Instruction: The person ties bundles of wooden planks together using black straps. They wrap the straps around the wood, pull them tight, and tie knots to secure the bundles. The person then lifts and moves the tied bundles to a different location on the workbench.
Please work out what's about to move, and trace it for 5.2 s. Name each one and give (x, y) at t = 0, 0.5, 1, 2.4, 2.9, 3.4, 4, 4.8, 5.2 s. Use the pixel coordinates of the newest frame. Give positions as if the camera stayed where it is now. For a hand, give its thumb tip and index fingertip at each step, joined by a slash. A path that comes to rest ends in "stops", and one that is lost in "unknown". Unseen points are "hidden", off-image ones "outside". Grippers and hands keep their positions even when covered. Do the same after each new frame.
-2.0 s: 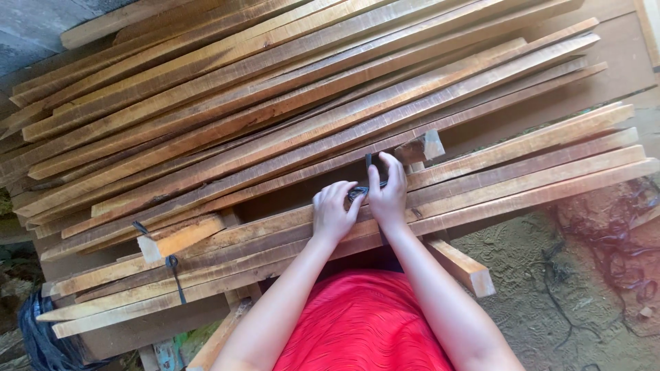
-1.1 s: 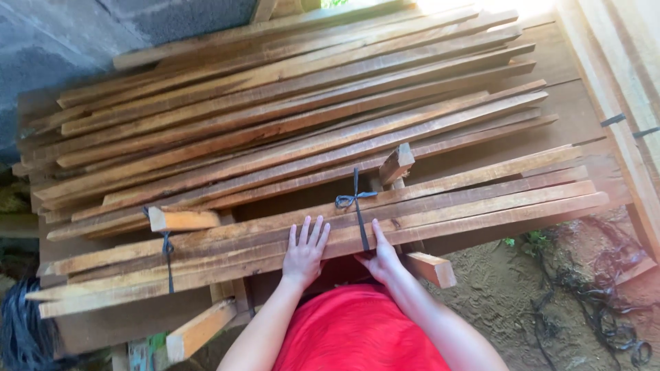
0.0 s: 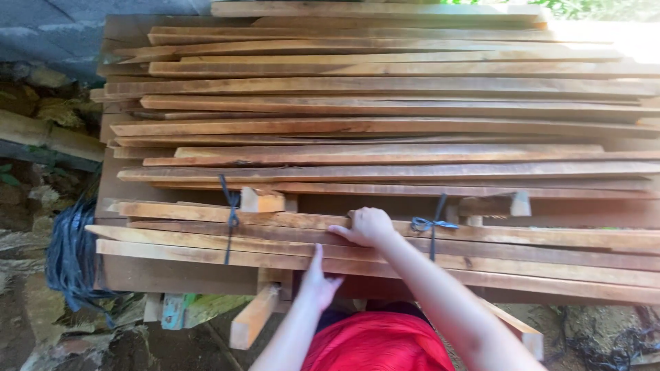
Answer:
tied bundle of wooden planks: (366, 250) (343, 242) (315, 254) (335, 246) (363, 239) (367, 241) (372, 233) (375, 259) (379, 277)
left hand: (315, 245)/(324, 251) (320, 243)/(330, 248) (284, 307)/(291, 307) (246, 293)/(260, 297) (327, 279)/(327, 273) (333, 260)/(333, 259) (366, 199)/(355, 206) (358, 242)/(347, 233) (357, 265)/(348, 253)
right hand: (328, 224)/(352, 217) (324, 225)/(347, 219) (251, 268)/(240, 244) (319, 259)/(318, 260) (446, 256)/(427, 255) (435, 259)/(426, 265) (382, 206)/(398, 214) (395, 247)/(415, 247) (397, 272)/(418, 259)

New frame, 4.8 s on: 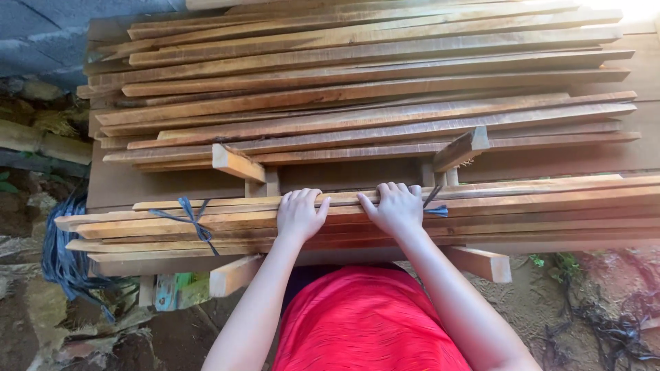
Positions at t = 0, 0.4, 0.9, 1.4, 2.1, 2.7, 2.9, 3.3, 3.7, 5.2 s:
tied bundle of wooden planks: (345, 216) (350, 231) (353, 246) (352, 240) (382, 239) (400, 234) (397, 236) (399, 242) (366, 246) (244, 226)
left hand: (327, 199)/(318, 195) (326, 218)/(318, 210) (338, 259)/(320, 224) (330, 255)/(329, 222) (448, 215)/(432, 212) (461, 220)/(446, 222) (464, 221)/(447, 223) (452, 221)/(434, 226) (337, 270)/(336, 220) (159, 250)/(188, 230)
right hand: (360, 198)/(382, 200) (363, 220)/(382, 207) (368, 271)/(387, 234) (364, 259)/(373, 229) (443, 253)/(427, 252) (449, 230)/(427, 232) (443, 233)/(417, 243) (442, 244)/(427, 248) (371, 260)/(389, 230) (157, 237)/(184, 215)

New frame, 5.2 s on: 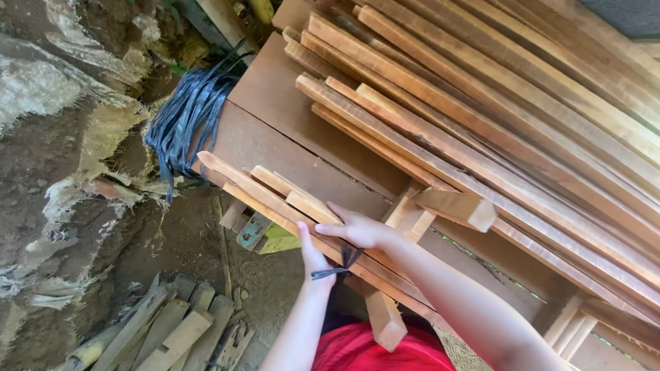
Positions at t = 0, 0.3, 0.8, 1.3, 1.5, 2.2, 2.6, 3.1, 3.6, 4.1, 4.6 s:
tied bundle of wooden planks: (418, 289) (409, 283) (417, 298) (454, 334) (460, 341) (477, 348) (485, 352) outside outside outside outside
left hand: (296, 227)/(320, 214) (296, 228)/(320, 212) (290, 265)/(305, 259) (438, 326)/(425, 325) (437, 326)/(424, 327) (454, 332)/(429, 322) (429, 324)/(422, 312) (431, 352)/(413, 347) outside/(575, 356) outside/(573, 358) outside/(588, 367)
right hand: (320, 230)/(332, 203) (311, 224)/(320, 201) (372, 235)/(366, 222) (458, 301)/(464, 314) (454, 311)/(447, 321) (468, 303)/(472, 301) (477, 325)/(491, 327) (531, 346)/(532, 338) outside outside/(510, 369) outside

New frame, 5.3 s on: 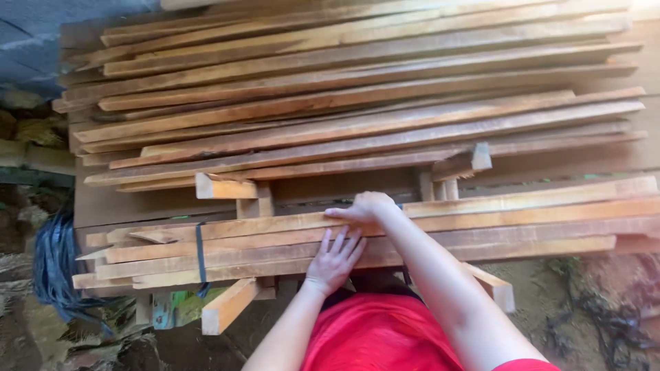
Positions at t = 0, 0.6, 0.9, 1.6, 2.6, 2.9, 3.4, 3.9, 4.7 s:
tied bundle of wooden planks: (351, 237) (327, 239) (300, 241) (247, 231) (271, 237) (321, 241) (339, 238) (340, 230) (344, 247)
left hand: (352, 258)/(363, 238) (354, 268)/(358, 236) (295, 291)/(291, 273) (160, 256)/(184, 253) (204, 295)/(214, 291) (323, 283)/(319, 275) (333, 234)/(311, 215) (333, 229)/(310, 216) (325, 254)/(311, 220)
right hand: (329, 214)/(360, 212) (324, 214)/(347, 203) (255, 239)/(259, 231) (161, 241)/(205, 221) (215, 226)/(220, 212) (342, 206)/(359, 204) (331, 219)/(363, 214) (332, 215)/(360, 218) (332, 254)/(364, 225)

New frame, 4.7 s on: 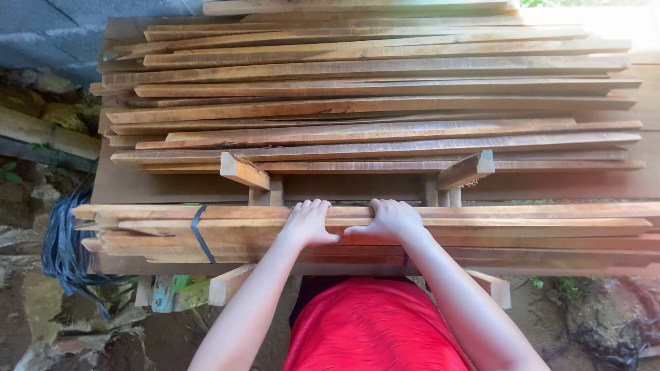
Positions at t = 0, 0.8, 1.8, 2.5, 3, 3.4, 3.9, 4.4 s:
tied bundle of wooden planks: (356, 233) (338, 250) (391, 251) (399, 257) (388, 255) (374, 259) (337, 253) (314, 255)
left hand: (337, 241)/(326, 210) (327, 267)/(323, 234) (453, 231)/(430, 234) (427, 238)/(419, 237) (384, 237)/(377, 247) (382, 242)/(377, 247) (310, 233)/(310, 241) (265, 265)/(265, 251)
right hand: (345, 237)/(375, 216) (355, 272)/(378, 239) (438, 245)/(424, 243) (421, 266)/(405, 272) (393, 232)/(407, 245) (393, 239)/(400, 247) (314, 237)/(326, 246) (304, 235)/(317, 234)

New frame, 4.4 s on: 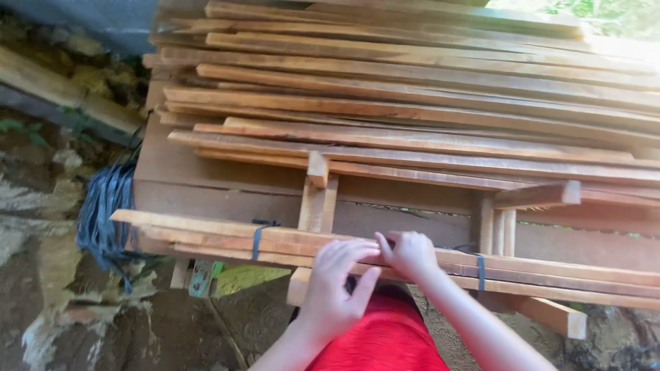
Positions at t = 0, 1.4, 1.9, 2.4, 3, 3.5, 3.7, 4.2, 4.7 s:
tied bundle of wooden planks: (387, 261) (347, 237) (365, 249) (391, 258) (401, 263) (391, 248) (391, 247) (391, 240) (398, 240)
left hand: (374, 270)/(373, 255) (242, 232)/(265, 221) (234, 235)/(256, 225) (303, 283)/(309, 284) (374, 264)/(370, 263) (369, 250)/(371, 246) (374, 245)/(359, 253) (358, 249)/(363, 243) (365, 245)/(371, 246)
right hand: (375, 237)/(385, 239) (237, 221)/(260, 208) (313, 208)/(319, 198) (412, 224)/(418, 232) (391, 234)/(400, 251) (394, 226)/(396, 235) (393, 222)/(410, 230) (397, 226)/(427, 225) (405, 216)/(422, 219)

